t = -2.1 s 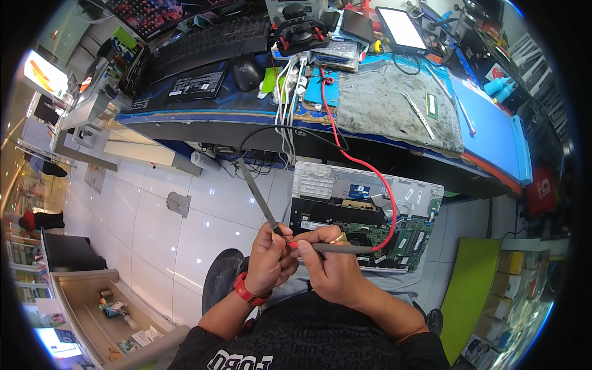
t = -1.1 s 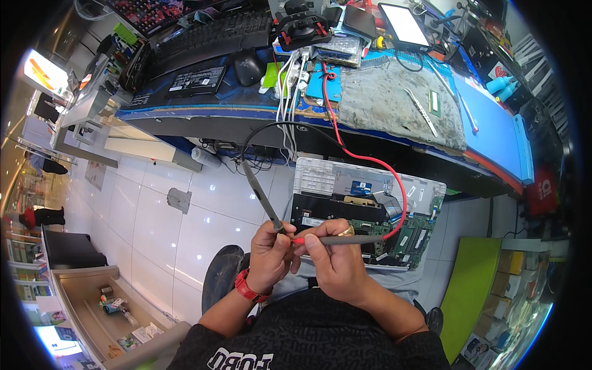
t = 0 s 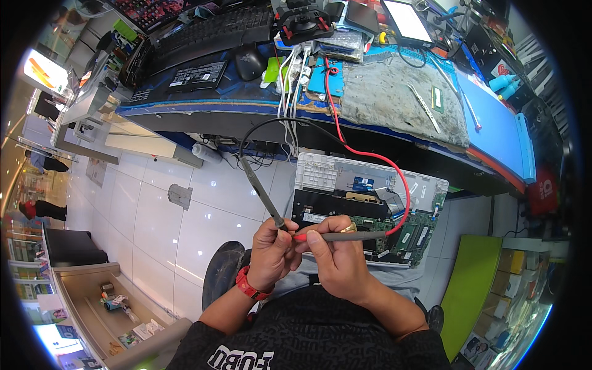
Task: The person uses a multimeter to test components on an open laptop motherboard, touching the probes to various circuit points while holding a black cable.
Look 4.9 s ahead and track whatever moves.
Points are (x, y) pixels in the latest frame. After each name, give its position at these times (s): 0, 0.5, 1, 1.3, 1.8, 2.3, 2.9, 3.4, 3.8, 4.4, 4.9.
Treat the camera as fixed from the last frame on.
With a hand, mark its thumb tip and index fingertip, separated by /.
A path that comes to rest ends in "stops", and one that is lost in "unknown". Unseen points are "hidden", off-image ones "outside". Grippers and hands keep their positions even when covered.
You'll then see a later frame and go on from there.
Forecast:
grey multimeter probe with black tip and lead: (263, 194) (266, 188) stops

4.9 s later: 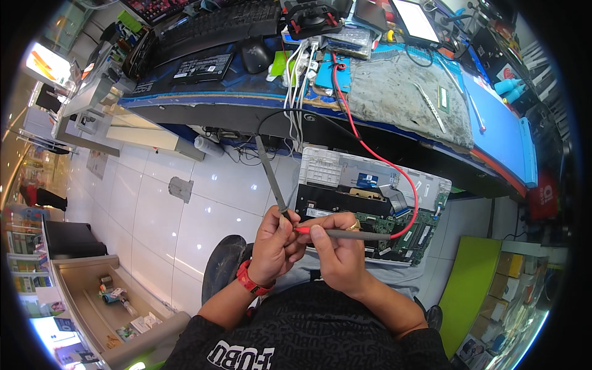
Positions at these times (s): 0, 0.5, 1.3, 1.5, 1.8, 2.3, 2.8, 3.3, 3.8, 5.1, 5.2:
grey multimeter probe with red tip and lead: (344, 234) (347, 238) (348, 232) (344, 230) (344, 230) (346, 252) (342, 252) (341, 253) (326, 260) (341, 238) (341, 239)
grey multimeter probe with black tip and lead: (272, 179) (272, 178) (279, 181) (281, 182) (282, 181) (284, 184) (284, 183) (285, 183) (286, 185) (280, 182) (280, 182)
right hand: (312, 231)/(313, 227) (313, 234)/(320, 230) (313, 229)/(314, 229) (312, 229)/(316, 229) (313, 229)/(318, 228) (312, 244)/(320, 239) (305, 244)/(312, 237) (305, 246)/(315, 240) (296, 250)/(302, 244) (306, 235)/(314, 231) (306, 235)/(314, 231)

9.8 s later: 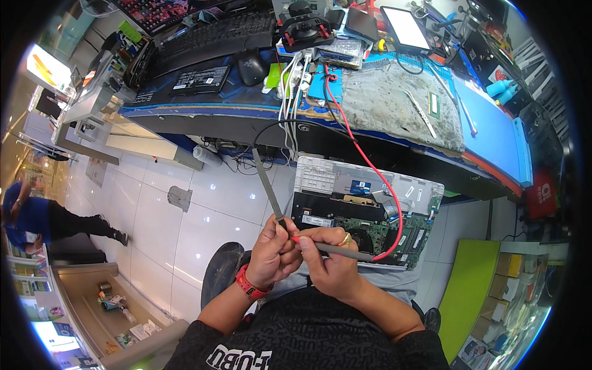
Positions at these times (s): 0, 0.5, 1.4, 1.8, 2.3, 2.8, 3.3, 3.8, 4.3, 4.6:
grey multimeter probe with red tip and lead: (334, 249) (339, 244) (336, 246) (337, 246) (357, 235) (229, 154) (229, 187) hidden hidden hidden
grey multimeter probe with black tip and lead: (269, 190) (270, 189) (271, 189) (271, 188) (272, 189) (234, 159) (223, 189) hidden hidden hidden
black power cable with plug: hidden hidden hidden hidden (292, 242) (255, 263) (254, 269) (265, 256) (277, 243) (285, 234)
right hand: (302, 241)/(308, 239) (306, 238)/(316, 237) (302, 240)/(311, 239) (303, 241)/(309, 236) (319, 232)/(321, 229) (222, 175)/(232, 174) (216, 188)/(214, 183) (262, 168)/(264, 172) (332, 190)/(331, 178) (414, 198)/(418, 185)

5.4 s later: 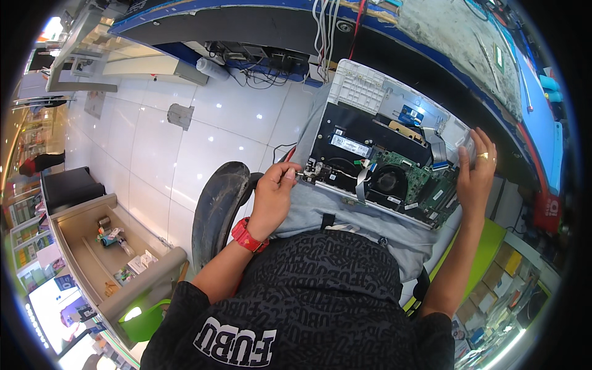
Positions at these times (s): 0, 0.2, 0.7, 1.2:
left hand: (293, 170)/(297, 169) (294, 173)/(297, 169) (294, 174)/(295, 166) (312, 189)/(296, 166)

